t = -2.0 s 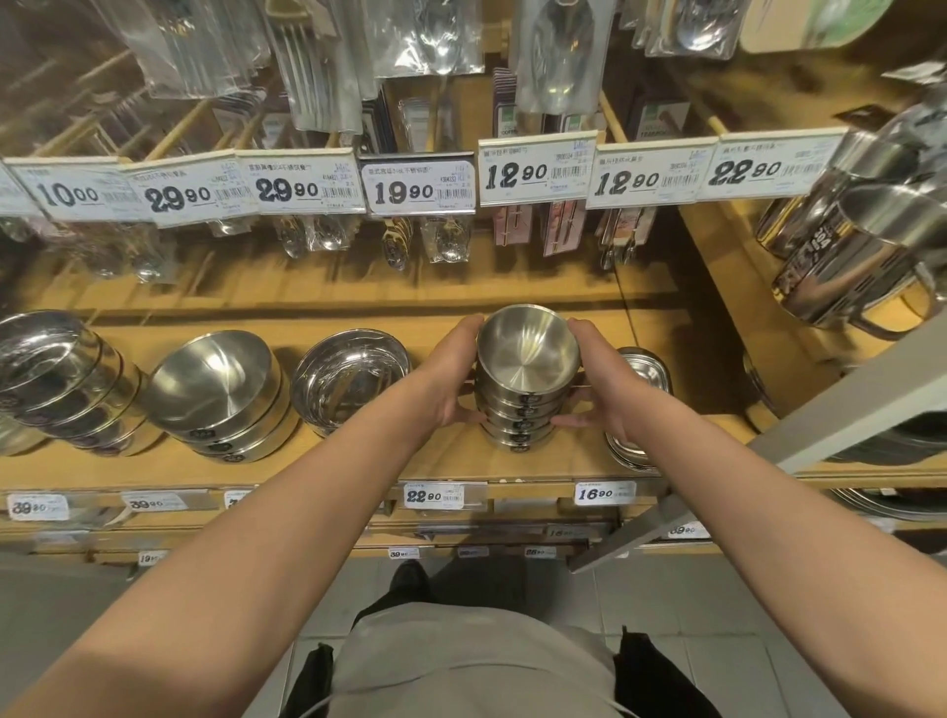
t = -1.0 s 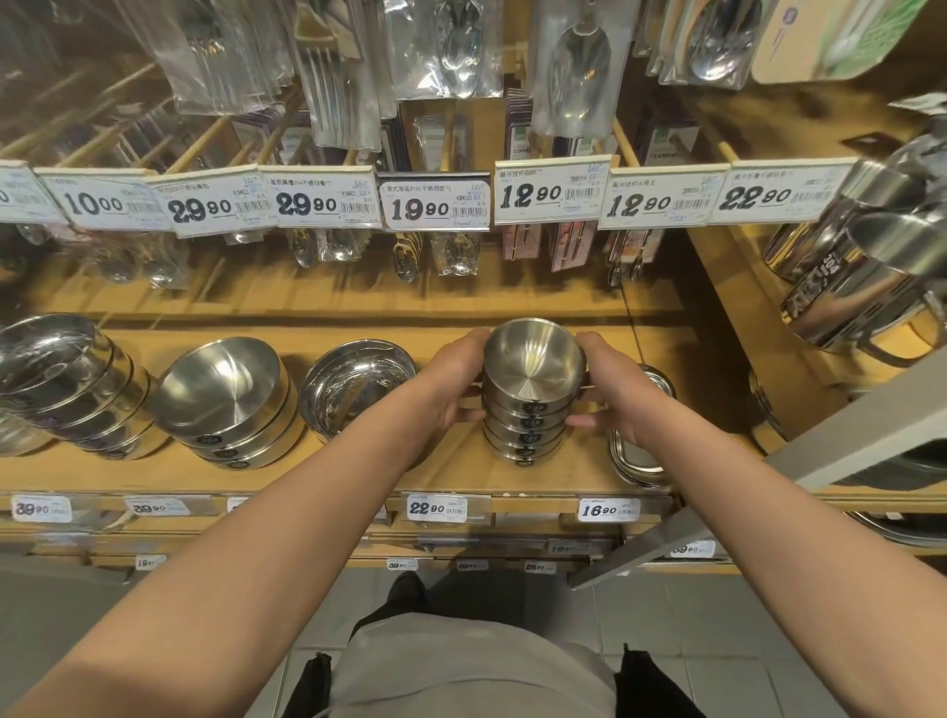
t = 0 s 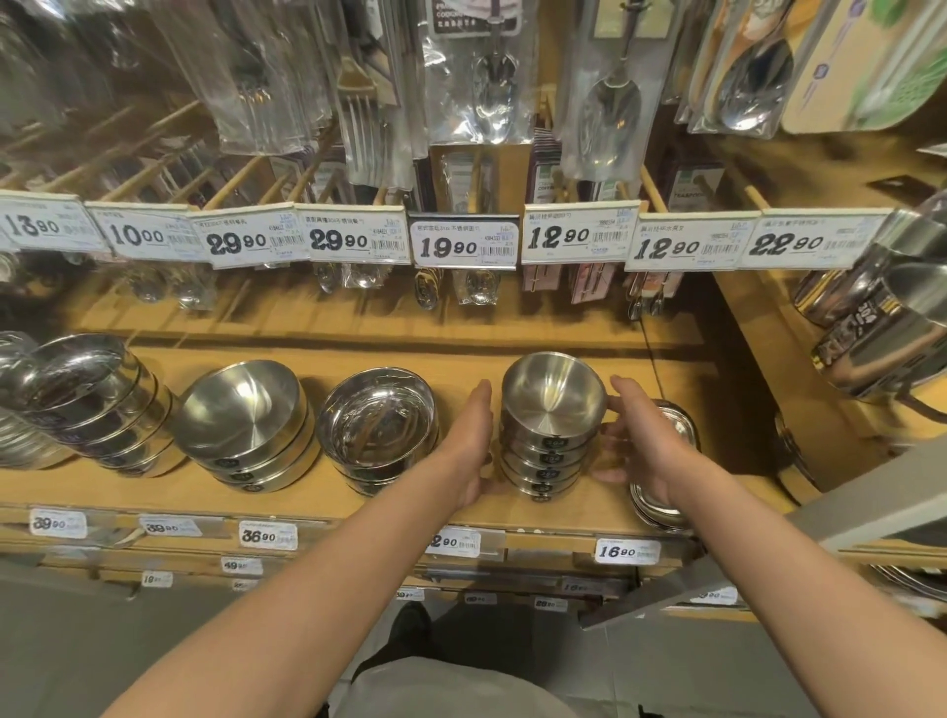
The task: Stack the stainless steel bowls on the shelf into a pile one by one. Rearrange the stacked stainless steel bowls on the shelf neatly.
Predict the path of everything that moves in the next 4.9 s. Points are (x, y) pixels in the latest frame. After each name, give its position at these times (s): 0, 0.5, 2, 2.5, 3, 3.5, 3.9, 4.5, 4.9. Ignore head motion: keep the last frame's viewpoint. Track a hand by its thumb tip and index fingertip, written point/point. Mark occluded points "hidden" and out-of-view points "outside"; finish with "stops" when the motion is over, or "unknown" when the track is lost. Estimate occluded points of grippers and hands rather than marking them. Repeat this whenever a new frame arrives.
stack of small brushed steel bowls: (549, 422) (544, 411) (511, 338) stops
tall stack of shallow steel dishes: (21, 422) (21, 422) (21, 422) (21, 422) (21, 422) (21, 422) (21, 422) (21, 422) (29, 400)
left hand: (486, 382)/(501, 414) (495, 389)/(519, 417) (479, 436)/(496, 453) (284, 485)/(310, 508) (76, 488)/(116, 497) outside outside outside outside
right hand: (609, 378)/(592, 399) (586, 384)/(558, 409) (557, 416)/(542, 436) (474, 448)/(471, 454) (289, 445)/(287, 453) outside/(7, 477) outside/(10, 413) (25, 382)/outside (35, 373)/(15, 374)

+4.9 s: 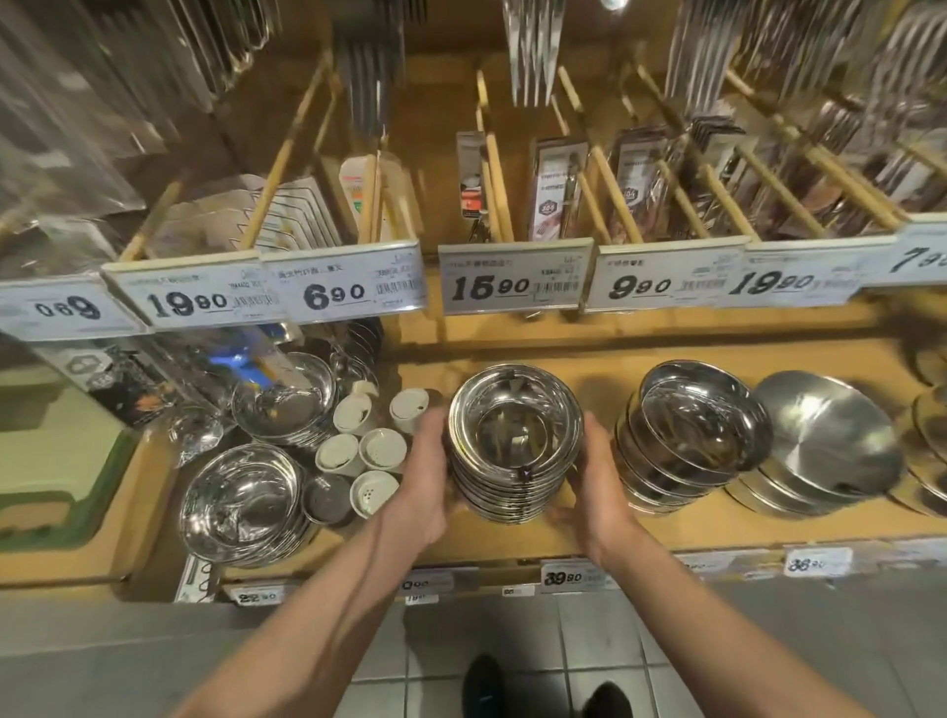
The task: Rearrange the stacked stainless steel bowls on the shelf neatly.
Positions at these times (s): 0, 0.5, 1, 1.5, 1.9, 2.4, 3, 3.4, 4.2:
tall stack of shallow steel dishes: (512, 441) (510, 462) (619, 556) outside outside outside outside stops
left hand: (449, 411)/(492, 430) (440, 421)/(493, 437) (550, 535)/(609, 544) outside outside outside outside outside outside
right hand: (580, 413)/(549, 416) (582, 431)/(533, 434) (760, 548)/(688, 569) outside outside outside outside outside outside

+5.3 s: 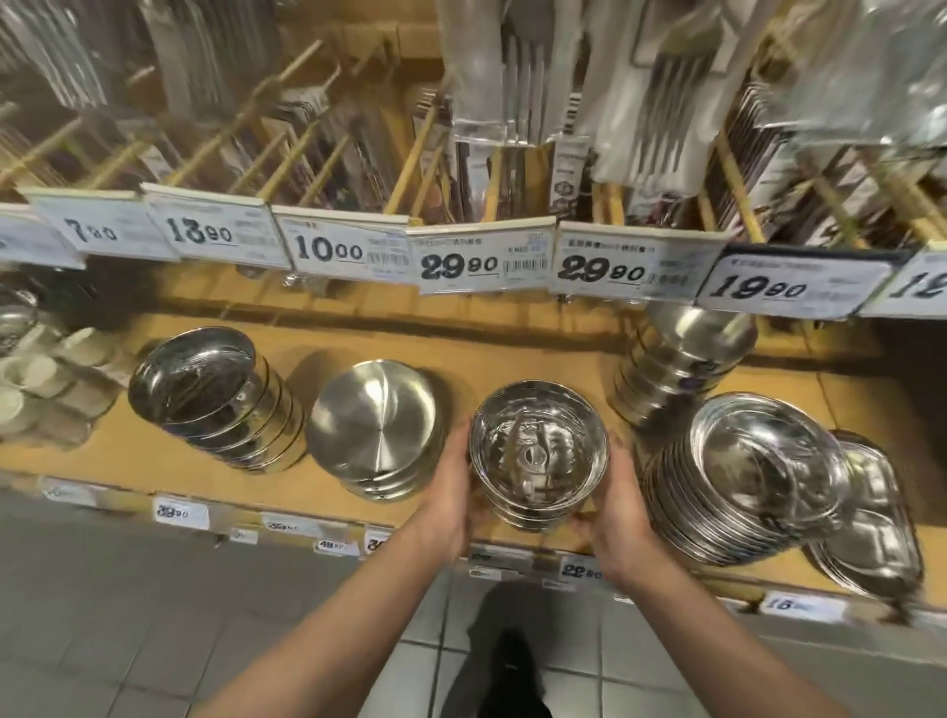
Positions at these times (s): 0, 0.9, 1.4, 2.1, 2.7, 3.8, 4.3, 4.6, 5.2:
short stack of polished steel bowls: (537, 453) (97, 620) (58, 488) (137, 407) (144, 403) (123, 407) stops
short stack of wide brushed steel bowls: (376, 428) (376, 428) (376, 428) (376, 428) (376, 428) (376, 428) (378, 432) (396, 389) (368, 339)
left hand: (466, 415)/(511, 430) outside/(23, 619) outside/(11, 480) (35, 378)/(92, 390) (46, 408)/(75, 412) (337, 568)/(357, 566) (307, 424)/(345, 436) (322, 401)/(354, 405) (329, 387)/(346, 379)
right hand: (606, 429)/(573, 423) (84, 601)/(77, 600) (65, 446)/(23, 463) (137, 374)/(141, 385) (166, 414)/(160, 412) (533, 686)/(501, 667) (448, 446)/(432, 452) (426, 378)/(410, 389) (414, 336)/(395, 339)

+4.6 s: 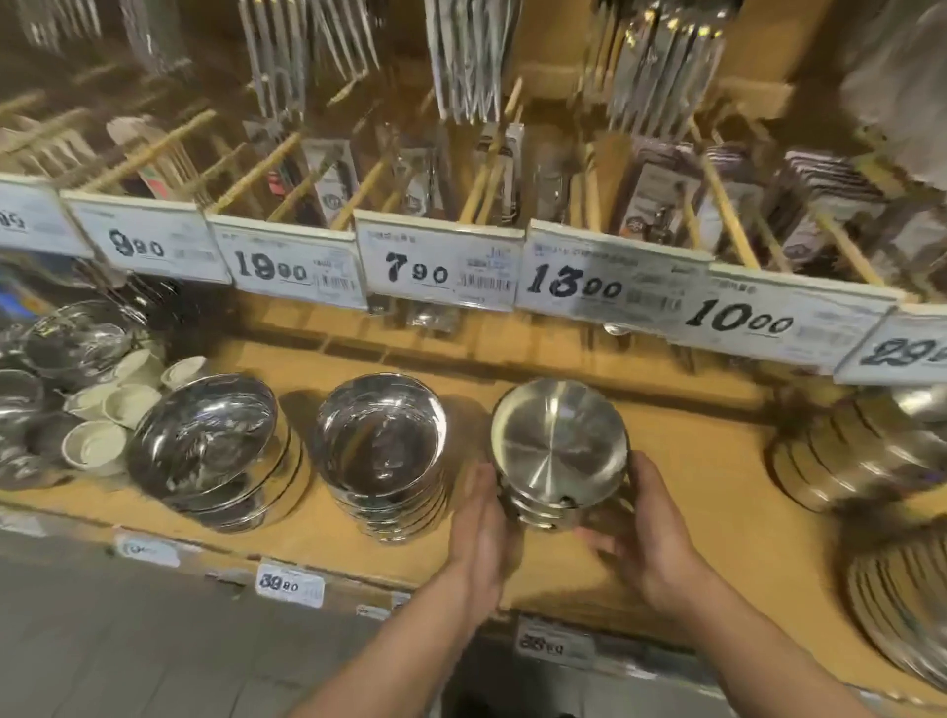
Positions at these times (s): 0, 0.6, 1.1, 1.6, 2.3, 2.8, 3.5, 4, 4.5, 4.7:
stack of small brushed steel bowls: (866, 444) (866, 444) (866, 444) (866, 444) (866, 444) (866, 444) (866, 444) (866, 444) (875, 428) (863, 426)
short stack of wide brushed steel bowls: (558, 452) (518, 391) (519, 378) stops
tall stack of polished steel bowls: (383, 454) (383, 454) (383, 454) (385, 453) (517, 492) (531, 494) (550, 494) stops
left hand: (494, 465)/(517, 469) (487, 446)/(498, 436) (348, 555)/(363, 546) (332, 448)/(363, 458) (458, 481)/(487, 498) (476, 482)/(510, 500) (554, 605)/(581, 620) (793, 494)/(766, 450) (856, 515)/(836, 441) (855, 525)/(806, 434)
right hand: (616, 446)/(587, 455) (579, 393)/(555, 395) (485, 464)/(471, 463) (460, 445)/(457, 441) (571, 475)/(547, 470) (591, 480)/(556, 476) (798, 526)/(766, 518) (835, 539)/(810, 527) (849, 554)/(809, 533) (852, 558)/(814, 537)

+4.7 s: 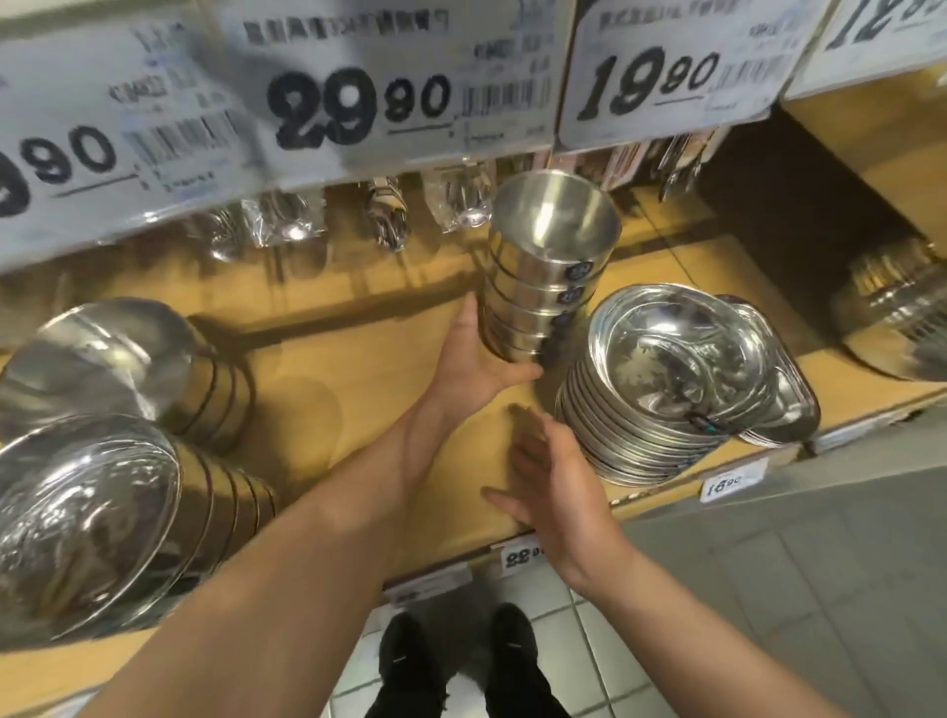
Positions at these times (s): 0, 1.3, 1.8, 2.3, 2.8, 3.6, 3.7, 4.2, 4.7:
stack of small brushed steel bowls: (545, 266) (444, 320) (410, 388) (408, 411) (430, 435) (430, 448) stops
left hand: (548, 373)/(500, 296) (477, 417)/(414, 353) (444, 496)/(387, 415) (335, 468)/(366, 441) (365, 475)/(401, 458) (270, 668)/(284, 644) (205, 713)/(218, 686) outside outside
right hand: (537, 414)/(515, 404) (482, 425)/(495, 405) (480, 394)/(450, 377) (463, 416)/(436, 424) (481, 440)/(448, 450) (526, 573)/(513, 563) (497, 605)/(482, 587) outside outside/(30, 637)

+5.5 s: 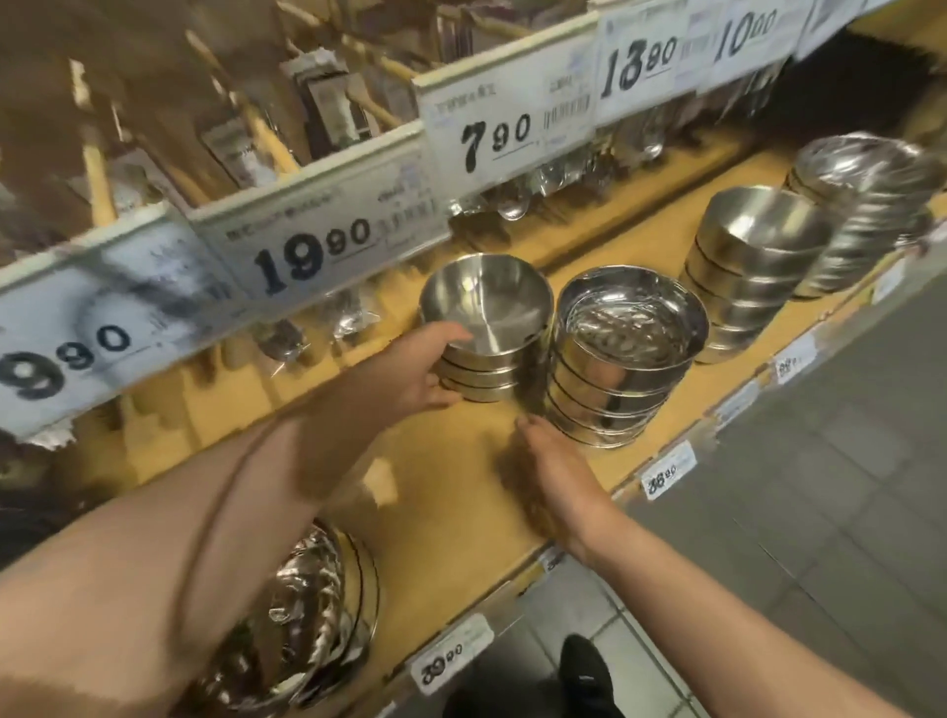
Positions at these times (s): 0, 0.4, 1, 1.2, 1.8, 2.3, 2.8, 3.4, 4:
short stack of wide brushed steel bowls: (487, 323) (485, 329) (426, 397) (428, 404) (471, 442) (487, 469) (478, 479) stops
left hand: (473, 340)/(462, 343) (451, 357)/(455, 338) (362, 434)/(384, 412) (366, 439)/(381, 420) (433, 447)/(421, 433) (466, 478)/(462, 476) (391, 499)/(417, 477) (386, 493)/(400, 485) (399, 504)/(392, 493)
right hand: (516, 417)/(500, 416) (520, 423)/(511, 446) (490, 389)/(490, 377) (489, 392)/(469, 377) (533, 431)/(515, 417) (554, 446)/(527, 439) (554, 459)/(521, 464) (545, 453)/(526, 482) (545, 459)/(513, 455)

